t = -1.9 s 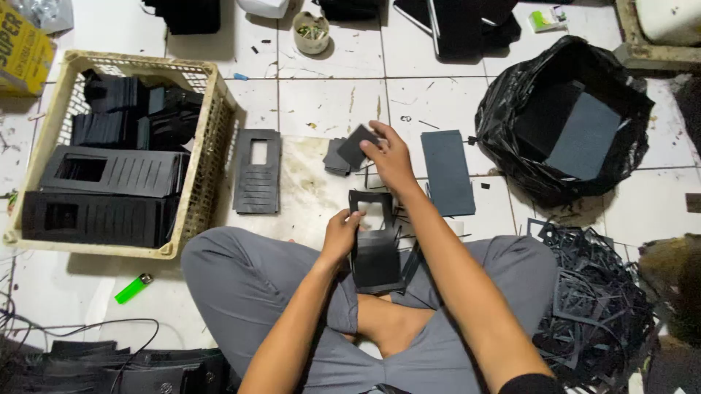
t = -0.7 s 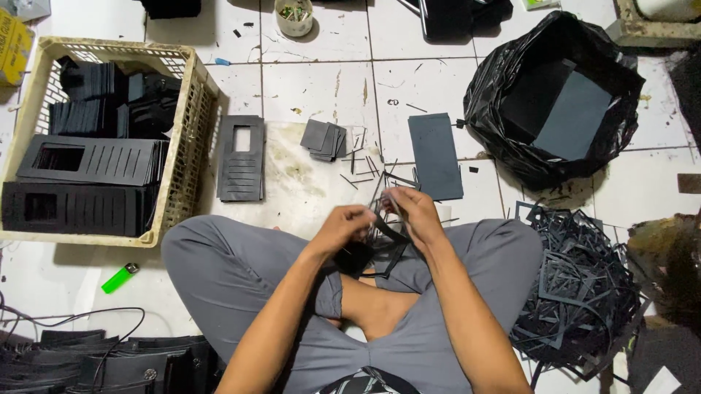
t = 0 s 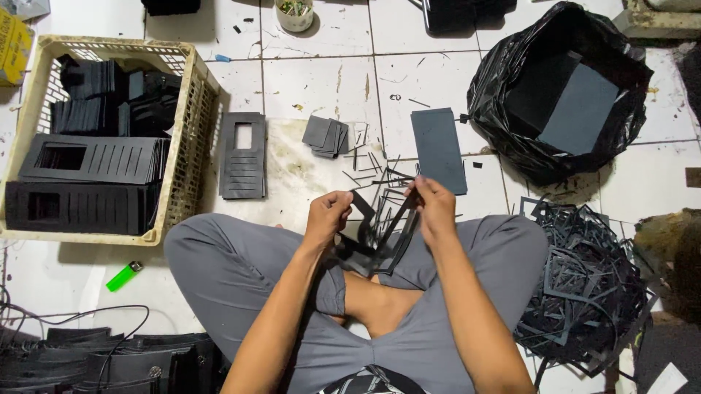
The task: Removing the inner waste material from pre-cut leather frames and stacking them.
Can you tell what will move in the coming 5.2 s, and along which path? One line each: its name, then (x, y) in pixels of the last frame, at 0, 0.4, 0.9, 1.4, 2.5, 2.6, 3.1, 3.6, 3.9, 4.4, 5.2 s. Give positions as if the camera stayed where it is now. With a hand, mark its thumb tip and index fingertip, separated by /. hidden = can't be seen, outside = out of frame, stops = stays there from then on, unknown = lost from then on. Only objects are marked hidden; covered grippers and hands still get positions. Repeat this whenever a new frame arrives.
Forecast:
black slotted leather panel with window: (359, 230) (362, 215) (389, 210) (336, 188) (366, 202) (366, 200) (366, 200) (360, 197) (366, 198) (360, 200) (360, 199)
thin leather border offcut: (401, 228) (397, 237) (403, 244) (401, 212) hidden hidden hidden hidden hidden hidden hidden
left hand: (351, 194)/(353, 202) (347, 189)/(356, 195) (359, 198)/(351, 177) (340, 191)/(341, 203) (363, 198)/(361, 197) (365, 201)/(361, 199) (369, 203)/(368, 204) (370, 206)/(368, 206) (370, 206)/(368, 207) (366, 199)/(361, 199) (364, 198)/(362, 210)
right hand: (419, 179)/(413, 181) (384, 196)/(379, 201) (426, 182)/(423, 188) (362, 217)/(363, 227) (372, 207)/(371, 200) (371, 206)/(371, 205) (381, 206)/(380, 212) (380, 206)/(380, 210) (378, 207)/(380, 210) (376, 205)/(376, 206) (374, 205)/(377, 204)

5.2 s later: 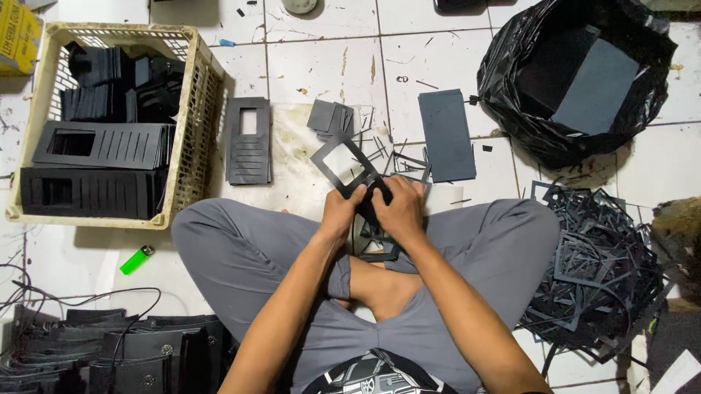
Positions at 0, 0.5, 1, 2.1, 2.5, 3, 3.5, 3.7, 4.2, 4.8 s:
black slotted leather panel with window: (363, 184) (366, 182) (362, 179) (359, 179) (359, 176) (356, 175) (359, 175) (348, 169) (348, 171) (354, 174)

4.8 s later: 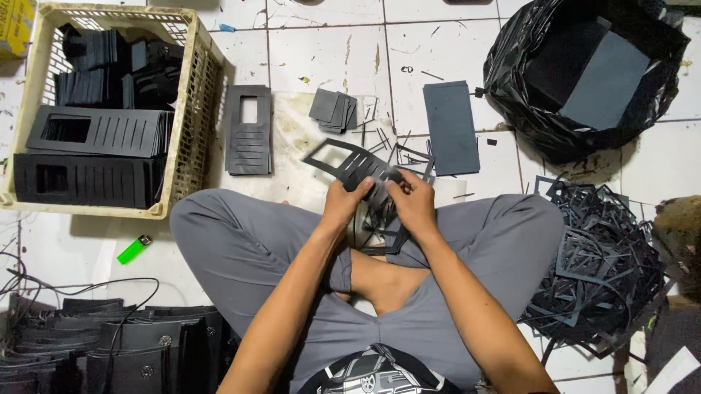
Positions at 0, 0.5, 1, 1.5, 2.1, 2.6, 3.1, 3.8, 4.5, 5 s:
black slotted leather panel with window: (356, 169) (370, 174) (367, 183) (367, 177) (371, 178) (370, 175) (373, 172) (356, 181) (353, 181) (258, 129)
left hand: (372, 181)/(362, 177) (354, 166)/(363, 175) (355, 176)/(364, 180) (359, 182)/(368, 180) (358, 187)/(364, 172) (352, 177)/(360, 179) (351, 177)/(358, 177) (331, 163)/(361, 164) (328, 172)/(332, 168) (195, 152)/(194, 143)
right hand: (390, 186)/(390, 176) (368, 206)/(355, 202) (371, 192)/(371, 180) (373, 194)/(370, 182) (381, 184)/(380, 184) (385, 178)/(392, 162) (385, 178)/(400, 206) (395, 176)/(364, 174) (366, 187)/(367, 177) (277, 148)/(280, 131)

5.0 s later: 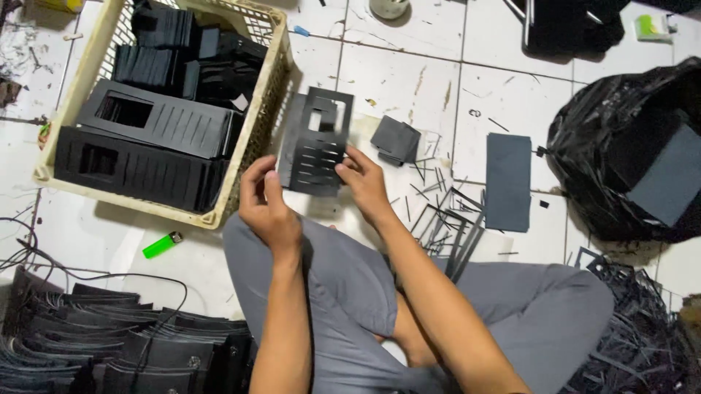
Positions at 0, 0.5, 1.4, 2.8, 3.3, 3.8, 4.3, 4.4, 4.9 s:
stack of pre-cut leather sheets: (508, 182) (508, 182) (504, 178) (508, 180) (506, 179) (520, 176) (501, 176) (499, 176) (490, 177)
left hand: (275, 171)/(275, 160) (295, 167)/(299, 159) (450, 231)/(456, 230) (442, 224)/(450, 224) stops
right hand: (337, 167)/(341, 147) (336, 171)/(332, 159) (499, 214)/(528, 205) (501, 208)/(528, 206) (500, 213)/(520, 211) (528, 203)/(536, 196) (500, 213)/(506, 203) (509, 212)/(525, 200) (502, 207)/(522, 204)

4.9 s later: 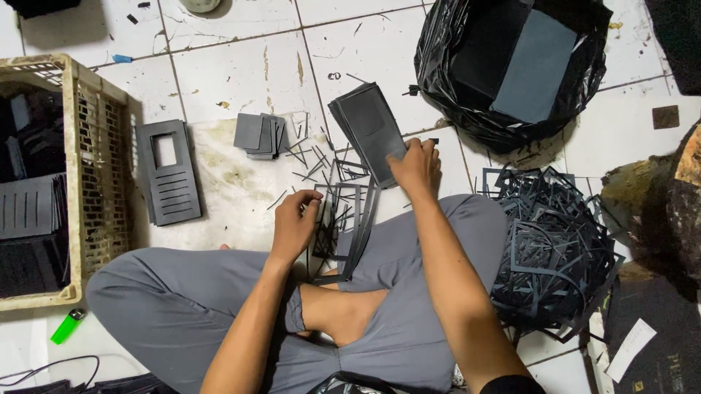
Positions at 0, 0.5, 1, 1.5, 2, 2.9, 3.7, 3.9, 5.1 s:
black slotted leather panel with window: (373, 134) (371, 134) (382, 128) (382, 129) (323, 184) (316, 214) (316, 212) (322, 220) (315, 220)
small square leather cutout: hidden hidden hidden hidden hidden (332, 190) (248, 128) stops
thin leather border offcut: hidden hidden hidden hidden hidden hidden (345, 240) (343, 243) (351, 223)
left hand: (315, 202)/(322, 198) (314, 203)/(321, 200) (312, 203)/(320, 199) (312, 199)/(321, 197) (273, 171)/(310, 173) (281, 188)/(303, 195) (292, 184)/(306, 187) (312, 194)/(318, 199) (299, 197)/(299, 209)
right hand: (387, 159)/(408, 148) (380, 153)/(400, 149) (403, 153)/(408, 144) (405, 140)/(404, 143) (369, 202)/(366, 204) (338, 195)/(340, 186) (319, 170)/(317, 170) (334, 194)/(332, 189) (359, 176)/(359, 179)

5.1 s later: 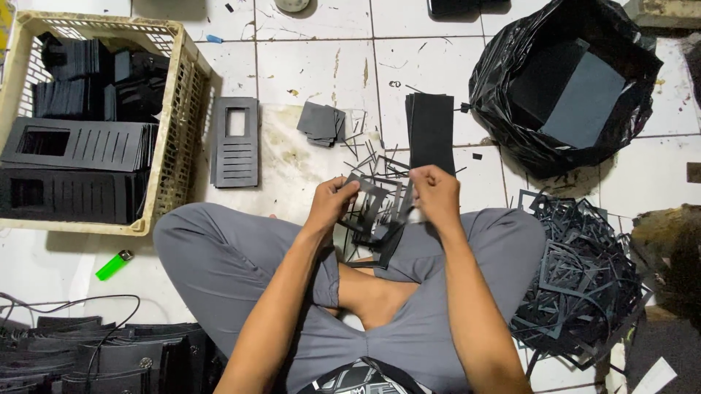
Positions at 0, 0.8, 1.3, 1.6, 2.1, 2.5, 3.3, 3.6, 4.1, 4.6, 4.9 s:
black slotted leather panel with window: (367, 208) (383, 187) (319, 168) (313, 157) (368, 183) (370, 185) (364, 190) (361, 191) (360, 187) (359, 184) (355, 184)
thin leather border offcut: (399, 217) (392, 227) (378, 212) (379, 217) (378, 236) (378, 236) hidden hidden hidden hidden hidden
left hand: (356, 184)/(354, 196) (383, 203)/(375, 210) (310, 163)/(313, 169) (315, 164)/(313, 161) (362, 188)/(366, 187) (361, 184)/(367, 187) (366, 191)/(364, 188) (362, 186)/(361, 186) (369, 193)/(364, 190) (366, 191)/(364, 188) (363, 188)/(360, 187)
right hand: (413, 174)/(412, 178) (409, 170)/(405, 174) (363, 211)/(365, 214) (367, 210)/(367, 198) (382, 186)/(391, 168) (380, 183)/(386, 167) (372, 198)/(372, 197) (373, 194)/(372, 195) (372, 195)/(373, 197) (374, 192)/(376, 191) (370, 192)/(370, 193)

